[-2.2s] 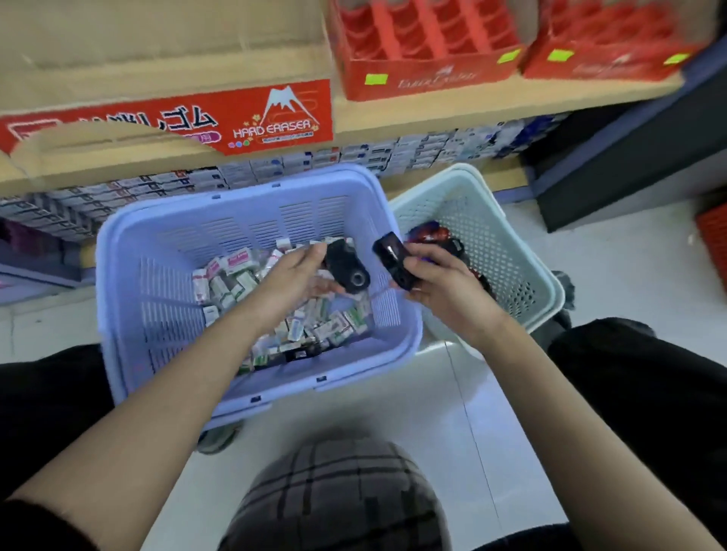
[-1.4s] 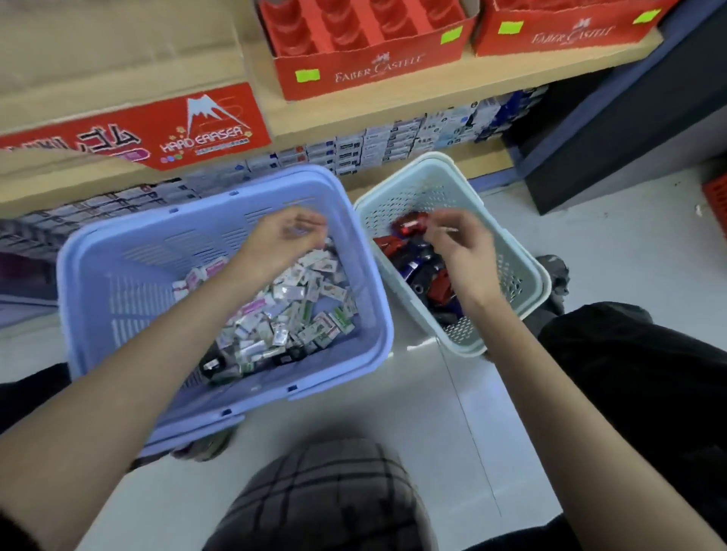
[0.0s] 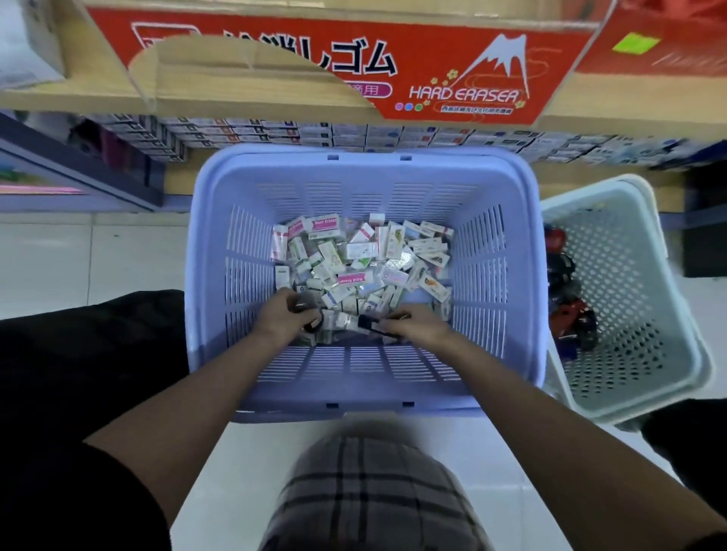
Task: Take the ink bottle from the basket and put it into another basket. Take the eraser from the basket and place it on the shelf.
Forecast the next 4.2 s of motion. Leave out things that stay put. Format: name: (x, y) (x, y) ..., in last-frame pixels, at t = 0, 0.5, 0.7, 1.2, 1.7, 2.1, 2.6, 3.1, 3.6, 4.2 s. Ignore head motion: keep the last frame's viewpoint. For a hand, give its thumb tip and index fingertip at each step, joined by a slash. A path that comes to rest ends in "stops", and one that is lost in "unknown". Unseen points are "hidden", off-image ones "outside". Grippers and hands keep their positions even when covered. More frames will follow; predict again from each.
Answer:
black ink bottle with white sticker: (307, 314) (527, 269) (625, 299) (617, 310) hidden hidden hidden hidden hidden hidden
dark ink bottle with white sticker: (379, 325) (588, 277) (627, 329) (606, 319) (590, 311) stops
green-label Hard Eraser: hidden hidden hidden hidden hidden hidden hidden hidden (294, 288) (333, 249)
white eraser with pale green print: hidden hidden hidden hidden hidden hidden hidden hidden (374, 267) (418, 226)
left hand: (317, 314)/(305, 304) (510, 270)/(500, 250) (615, 299)/(608, 275) (617, 300)/(619, 275) (316, 274)/(306, 261) (318, 272)/(296, 246) (320, 300)/(323, 288) (285, 277)/(288, 273) (299, 286)/(304, 281) (350, 266)/(344, 230)
right hand: (375, 324)/(382, 327) (606, 302)/(612, 302) (644, 337)/(636, 363) (634, 303)/(634, 295) (419, 237)/(421, 224) (357, 256)/(360, 231) (380, 290)/(370, 280) (325, 287)/(331, 255) (358, 277)/(362, 264) (389, 229)/(401, 221)

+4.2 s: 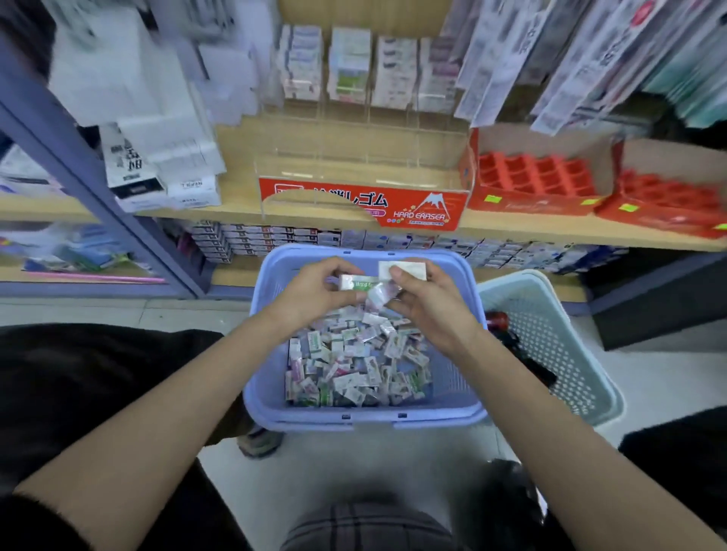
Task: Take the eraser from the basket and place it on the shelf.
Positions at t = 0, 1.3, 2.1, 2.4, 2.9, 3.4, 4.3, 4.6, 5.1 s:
green-label Hard Eraser: (358, 283) (348, 176) (282, 102) (288, 98) (280, 101) (244, 111) (290, 119) (358, 113) (290, 164)
white eraser with pale green print: (402, 270) (409, 163) (355, 100) (340, 96) (341, 90) (295, 114) (296, 122) stops
pale lilac wrapped eraser: (382, 295) (451, 228) hidden hidden hidden hidden hidden hidden hidden
left hand: (367, 291)/(364, 273) (351, 181)/(350, 148) (278, 95)/(272, 73) (281, 91)/(277, 67) (274, 93)/(267, 66) (234, 98)/(222, 79) (283, 116)/(267, 84) (282, 139)/(264, 105) (261, 151)/(266, 125)
right hand: (388, 272)/(393, 269) (404, 182)/(409, 143) (356, 103)/(360, 87) (346, 93)/(351, 87) (343, 93)/(348, 77) (311, 109)/(307, 102) (291, 103)/(286, 78) (358, 100)/(360, 81) (297, 153)/(296, 143)

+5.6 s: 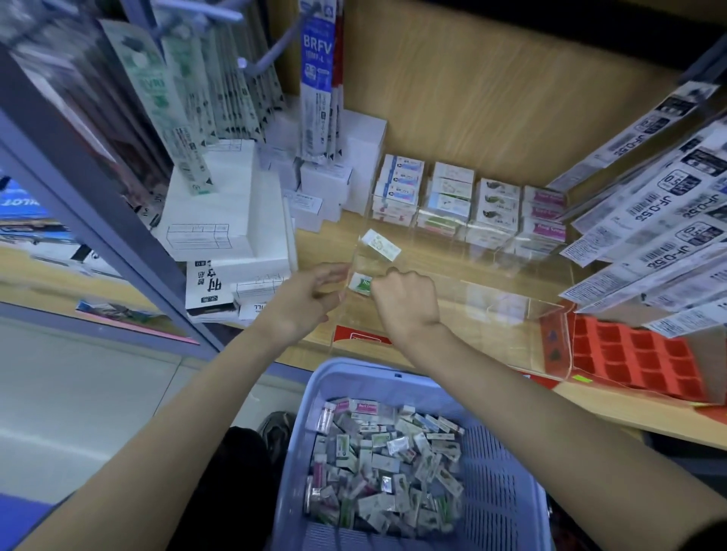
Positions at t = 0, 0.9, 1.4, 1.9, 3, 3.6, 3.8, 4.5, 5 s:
pale lilac wrapped eraser: hidden hidden (437, 396) (429, 302) (417, 303) stops
left hand: (346, 288)/(352, 260) (335, 295)/(346, 277) (431, 442)/(441, 420) (384, 334)/(373, 281) (353, 356)/(327, 299) (322, 420)/(309, 374) (323, 421)/(307, 375) (320, 420)/(308, 377) (325, 419)/(307, 382)
right hand: (394, 288)/(384, 285) (385, 295)/(383, 288) (468, 407)/(455, 383) (448, 321)/(443, 296) (435, 326)/(421, 303) (369, 414)/(381, 405) (363, 413)/(383, 406) (344, 399)/(357, 401) (367, 410)/(385, 404)

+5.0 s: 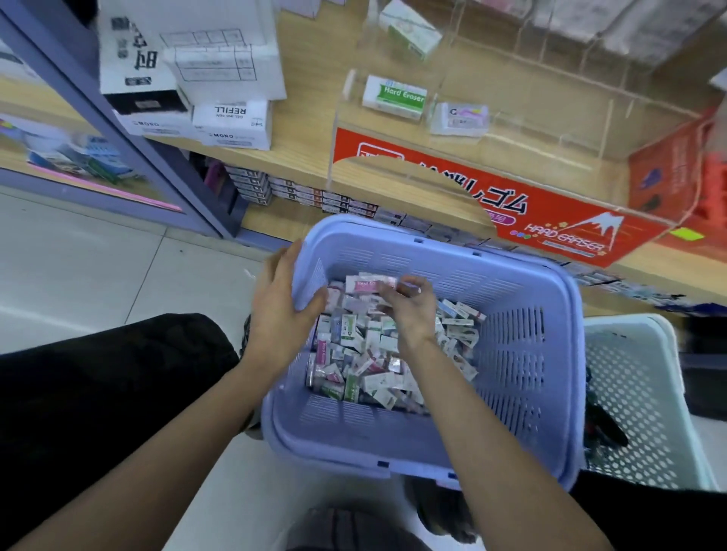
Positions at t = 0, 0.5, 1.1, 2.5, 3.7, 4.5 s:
pink-label Hard Eraser: (370, 285) (442, 302) (469, 199) (520, 44) (536, 132) (527, 131)
green-label Hard Eraser: hidden (504, 293) (536, 254) hidden hidden (623, 115)
left hand: (324, 284)/(302, 241) (443, 311)/(463, 283) (487, 219)/(476, 204) (543, 47)/outside (468, 113)/(452, 120) (577, 166)/(569, 106)
right hand: (377, 284)/(399, 278) (473, 290)/(489, 242) (474, 230)/(503, 170) (528, 67)/(532, 25) (570, 124)/(576, 103) (678, 97)/outside

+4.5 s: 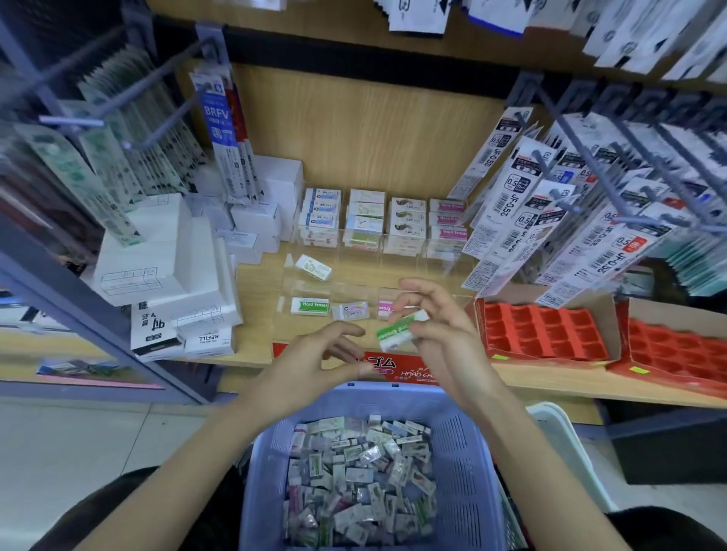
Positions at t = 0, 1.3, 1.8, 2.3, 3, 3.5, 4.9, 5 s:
green-label Hard Eraser: (402, 331) (306, 331) (311, 307) (301, 302) (311, 302) stops
left hand: (374, 368)/(373, 334) (298, 348)/(300, 307) (284, 337)/(261, 291) (295, 352)/(288, 308) (283, 457)/(266, 419) (273, 465)/(261, 437) (391, 514)/(365, 466) (396, 494)/(371, 463)
right hand: (407, 333)/(394, 288) (307, 323)/(294, 315) (315, 322)/(318, 301) (335, 339)/(323, 328) (358, 465)/(353, 454) (322, 517)/(323, 468) (364, 437)/(374, 415) (373, 432)/(385, 412)

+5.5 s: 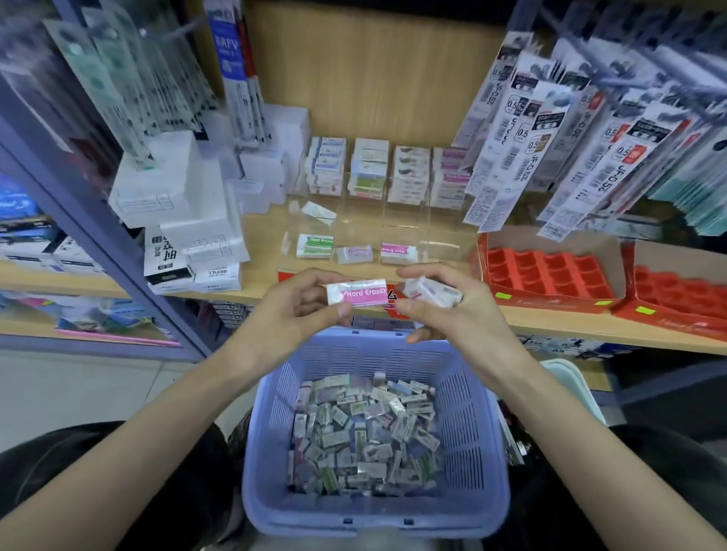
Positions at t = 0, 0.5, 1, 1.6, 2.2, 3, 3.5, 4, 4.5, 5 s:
pink-label Hard Eraser: (358, 294) (410, 285) (395, 280) (404, 279) (397, 245) (401, 245) (401, 245) (401, 245) (401, 245) hidden
blue and white eraser: hidden (443, 310) (444, 308) (445, 305) (475, 304) (478, 287) (418, 282) (416, 284) (355, 215) (446, 261)
bunch of white wrapped erasers: (433, 292) (463, 282) (466, 281) (460, 281) (496, 281) (512, 267) (473, 278) (478, 282) (474, 280) (496, 280)
left hand: (350, 306)/(353, 285) (405, 300)/(408, 272) (398, 268)/(412, 255) (408, 290)/(404, 268) (393, 256)/(393, 246) (428, 249)/(430, 254) (407, 298)/(410, 275) (411, 293)/(407, 269) (350, 223)/(345, 204) (444, 264)/(441, 244)
right hand: (393, 306)/(394, 277) (426, 287)/(430, 268) (428, 290)/(428, 268) (425, 282)/(428, 268) (458, 279)/(460, 266) (493, 258)/(481, 240) (435, 289)/(439, 261) (444, 286)/(448, 265) (439, 283)/(447, 264) (467, 280)/(470, 263)

